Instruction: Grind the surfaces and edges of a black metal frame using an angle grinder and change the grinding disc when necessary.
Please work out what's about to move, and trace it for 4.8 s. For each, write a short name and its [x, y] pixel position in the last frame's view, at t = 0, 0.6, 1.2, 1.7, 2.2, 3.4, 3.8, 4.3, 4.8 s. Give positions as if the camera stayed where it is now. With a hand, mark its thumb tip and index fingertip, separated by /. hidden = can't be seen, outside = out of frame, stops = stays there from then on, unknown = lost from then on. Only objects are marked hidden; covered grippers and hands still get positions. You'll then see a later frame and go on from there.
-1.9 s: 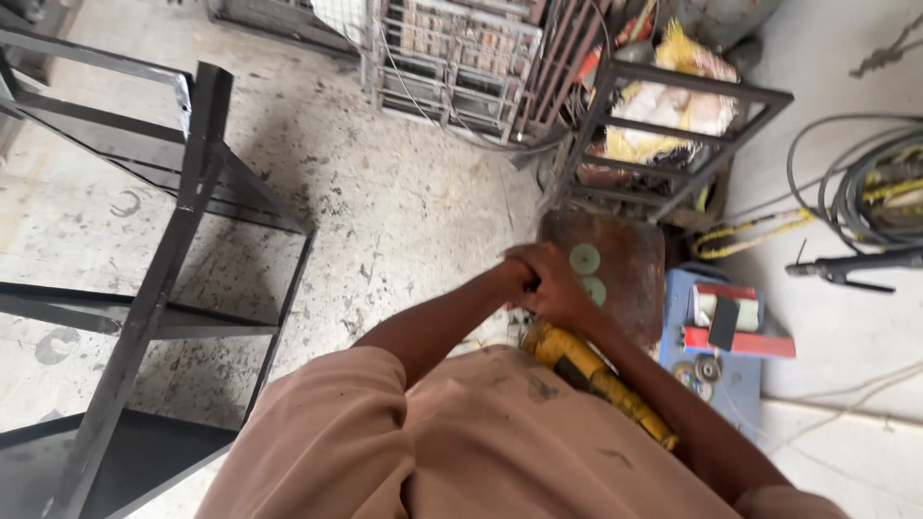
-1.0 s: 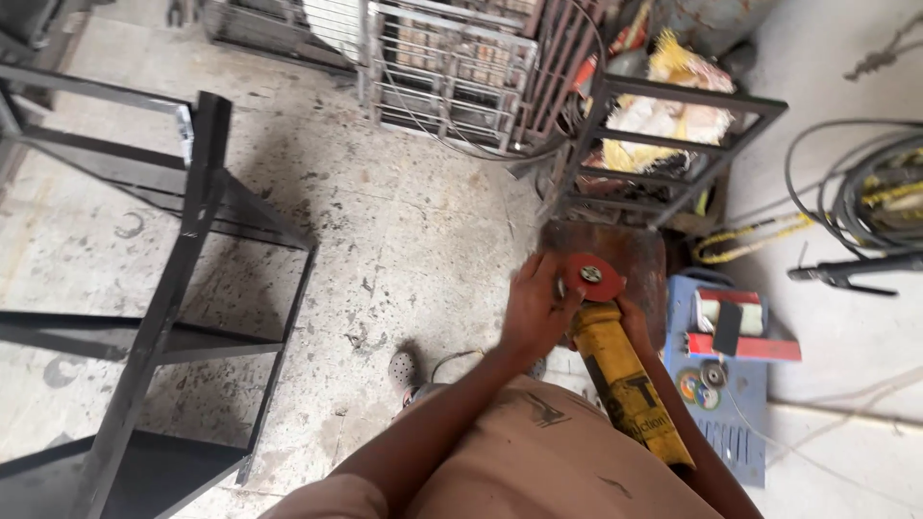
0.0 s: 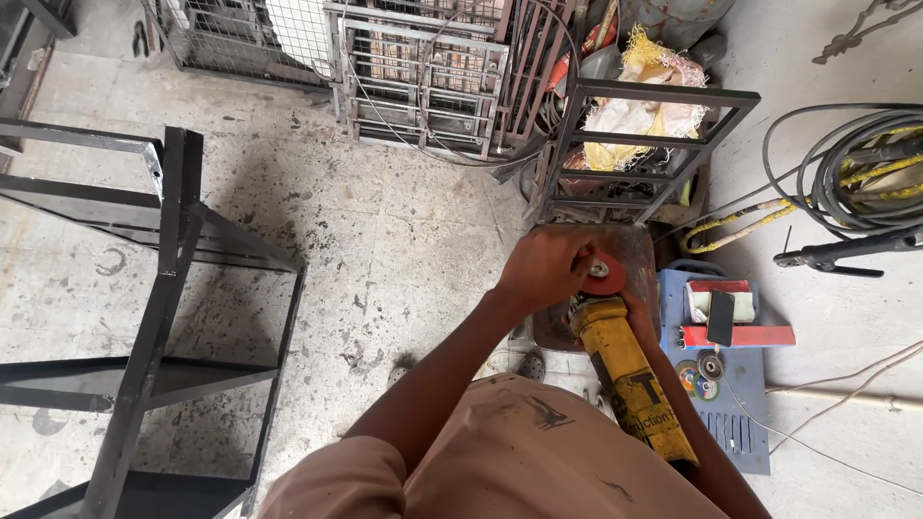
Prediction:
yellow angle grinder: [629, 368] [625, 384] [649, 406] [631, 503] [626, 486] [614, 304] [613, 298] stops
red grinding disc: [603, 272] [598, 285] [624, 315] [623, 245] stops
green grinding disc: [576, 291] [576, 291] [576, 291] [576, 291] [578, 285] [592, 207] [590, 199] [575, 204] [577, 202]
small metal lock nut: [597, 268] [594, 280] hidden hidden hidden hidden hidden hidden [573, 208]
left hand: [588, 262]/[590, 248] [596, 290]/[597, 268] [616, 289]/[613, 298] [581, 274]/[570, 278] [579, 294]/[560, 284] [582, 194]/[558, 173] [586, 228]/[578, 183] [539, 180]/[554, 168] [563, 214]/[577, 197]
right hand: [619, 284]/[588, 288] [617, 299]/[590, 295] [651, 328]/[618, 329] [663, 504]/[643, 499] [663, 489]/[642, 489] [606, 210]/[569, 222] [600, 205]/[565, 218] [592, 205]/[557, 223] [600, 204]/[567, 216]

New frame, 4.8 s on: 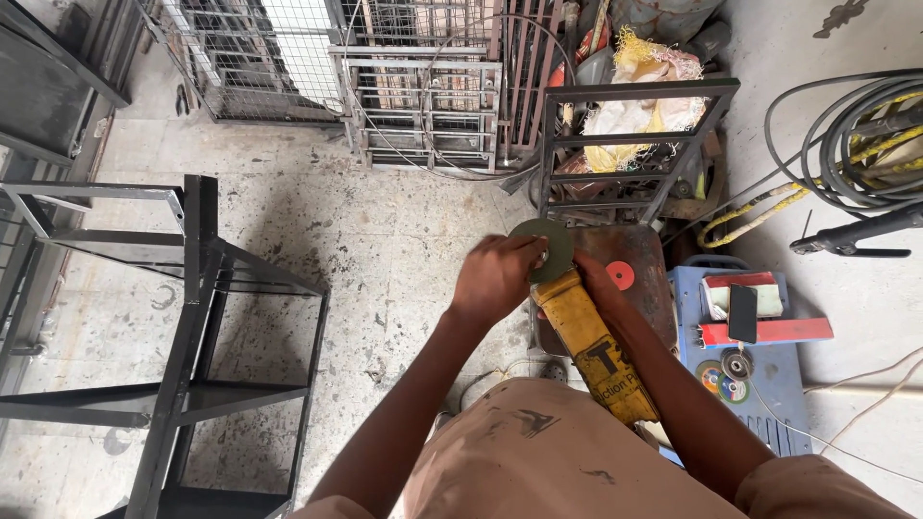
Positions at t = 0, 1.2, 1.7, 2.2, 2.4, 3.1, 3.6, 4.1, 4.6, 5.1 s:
green grinding disc: [542, 249] [541, 257] [539, 260] [540, 254] [543, 251] [544, 248] [539, 246] [537, 241] [533, 248] [524, 251]
left hand: [530, 261]/[543, 245] [537, 258]/[532, 248] [529, 262]/[538, 259] [543, 252]/[526, 236] [541, 256]/[527, 235] [555, 278]/[553, 222] [555, 260]/[548, 223] [546, 244]/[541, 229] [543, 264]/[544, 236] [542, 264]/[511, 229]
right hand: [569, 249]/[542, 260] [559, 254]/[535, 271] [558, 254]/[533, 272] [552, 249]/[528, 263] [554, 249]/[529, 263] [550, 245]/[531, 261] [551, 246]/[533, 261] [547, 249]/[530, 266] [544, 253]/[528, 273] [542, 259]/[530, 278]

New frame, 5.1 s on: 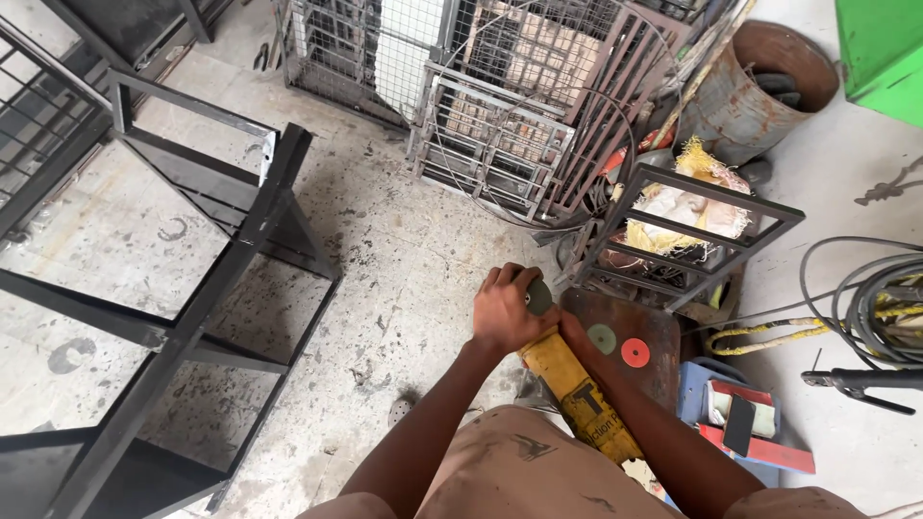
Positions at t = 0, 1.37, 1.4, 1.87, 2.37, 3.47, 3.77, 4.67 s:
yellow angle grinder: [574, 383] [298, 329] [273, 340] outside outside outside outside outside
green grinding disc: [537, 297] [214, 240] [186, 248] outside outside outside outside outside
small metal lock nut: hidden [207, 238] [179, 246] outside outside hidden hidden hidden
left hand: [554, 312]/[533, 273] [334, 472]/[239, 397] [313, 485]/[215, 409] outside outside outside outside outside
right hand: [548, 310]/[530, 325] [356, 259]/[284, 296] [334, 267]/[265, 298] [17, 245]/outside outside outside outside outside

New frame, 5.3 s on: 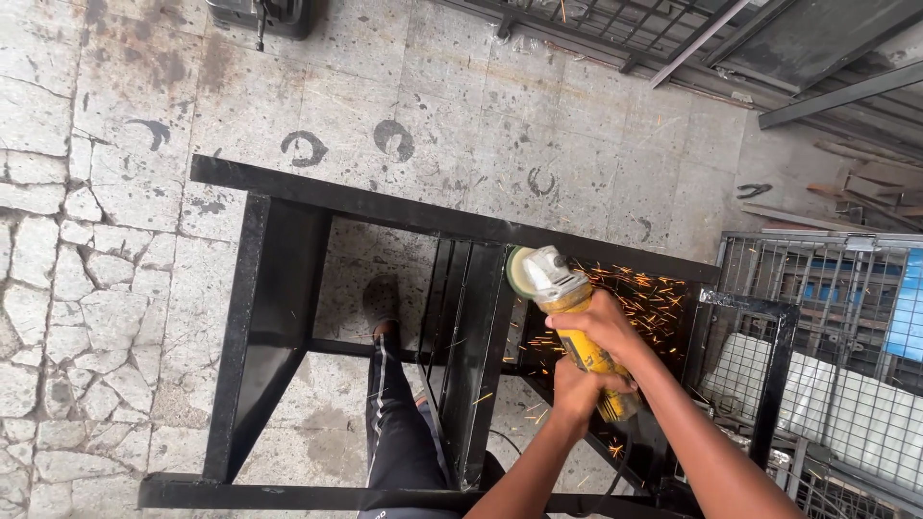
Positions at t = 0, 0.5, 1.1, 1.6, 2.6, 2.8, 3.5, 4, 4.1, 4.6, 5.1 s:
yellow angle grinder: [574, 329] [551, 338] [547, 333] [541, 336] [533, 335] [533, 334] [537, 333] [537, 331] [536, 331] [539, 334] [531, 354]
green grinding disc: [522, 271] [509, 276] [506, 273] [497, 278] [487, 280] [487, 279] [488, 279] [489, 278] [487, 278] [490, 281] [485, 303]
left hand: [624, 390]/[616, 363] [593, 403]/[587, 377] [592, 394]/[587, 369] [583, 395]/[585, 374] [579, 393]/[582, 375] [578, 392]/[581, 375] [583, 387]/[582, 364] [578, 384]/[586, 371] [577, 384]/[585, 373] [584, 390]/[587, 370] [585, 417]/[582, 392]
right hand: [550, 328]/[554, 316] [522, 335]/[533, 322] [523, 330]/[533, 319] [516, 336]/[527, 319] [511, 339]/[520, 321] [510, 338]/[520, 320] [512, 337]/[523, 320] [513, 335]/[523, 316] [513, 335]/[523, 318] [516, 338]/[525, 322] [513, 371]/[526, 356]

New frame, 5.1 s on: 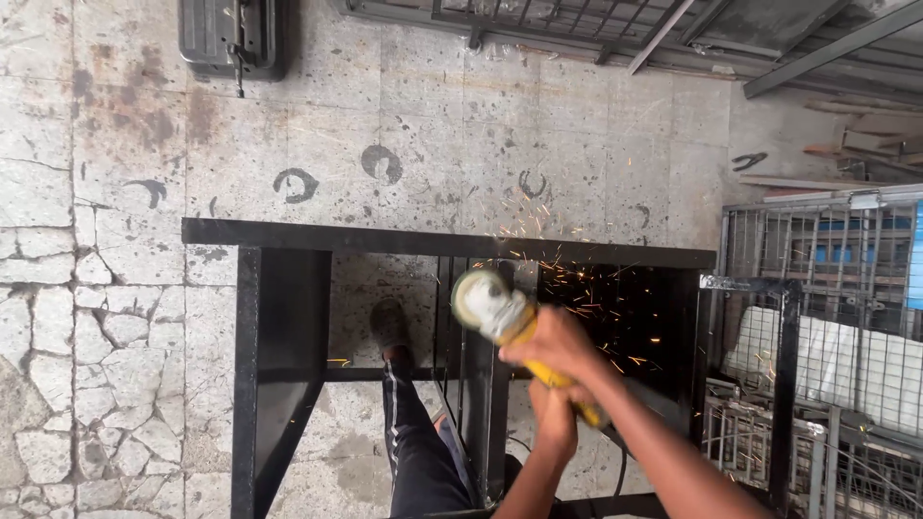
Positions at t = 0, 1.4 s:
yellow angle grinder: [525, 340] outside
green grinding disc: [473, 294] outside
left hand: [585, 397]/[580, 372] outside
right hand: [508, 359]/[521, 342] outside

